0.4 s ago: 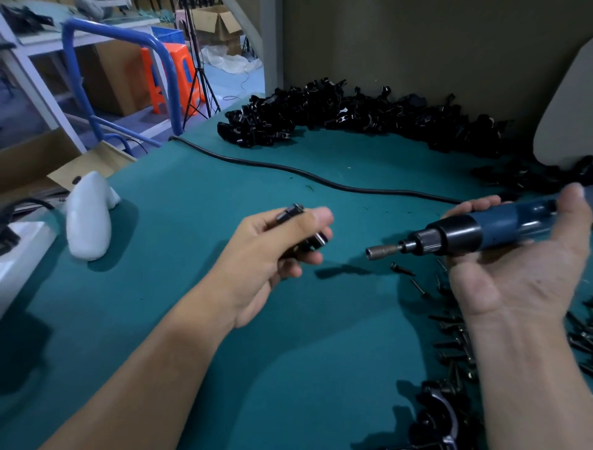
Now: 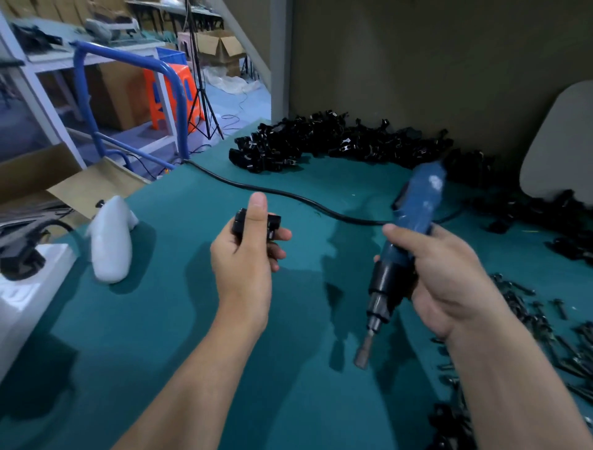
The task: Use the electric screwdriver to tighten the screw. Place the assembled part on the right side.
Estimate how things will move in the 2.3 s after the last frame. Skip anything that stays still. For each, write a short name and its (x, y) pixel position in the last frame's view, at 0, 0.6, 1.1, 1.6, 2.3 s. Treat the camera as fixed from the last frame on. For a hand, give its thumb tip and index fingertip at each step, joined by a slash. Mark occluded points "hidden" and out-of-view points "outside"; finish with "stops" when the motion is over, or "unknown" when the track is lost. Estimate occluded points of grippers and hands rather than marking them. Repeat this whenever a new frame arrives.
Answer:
blue corded electric screwdriver: (404, 244) (313, 233) (366, 239) hidden hidden
black ring clamp assembly: (259, 225) (270, 224) (470, 276) hidden outside
left hand: (254, 196)/(272, 223) (245, 195)/(280, 205) (481, 262)/(465, 262) unknown
right hand: (380, 229)/(385, 222) (297, 232)/(332, 210) (461, 299)/(467, 263) unknown

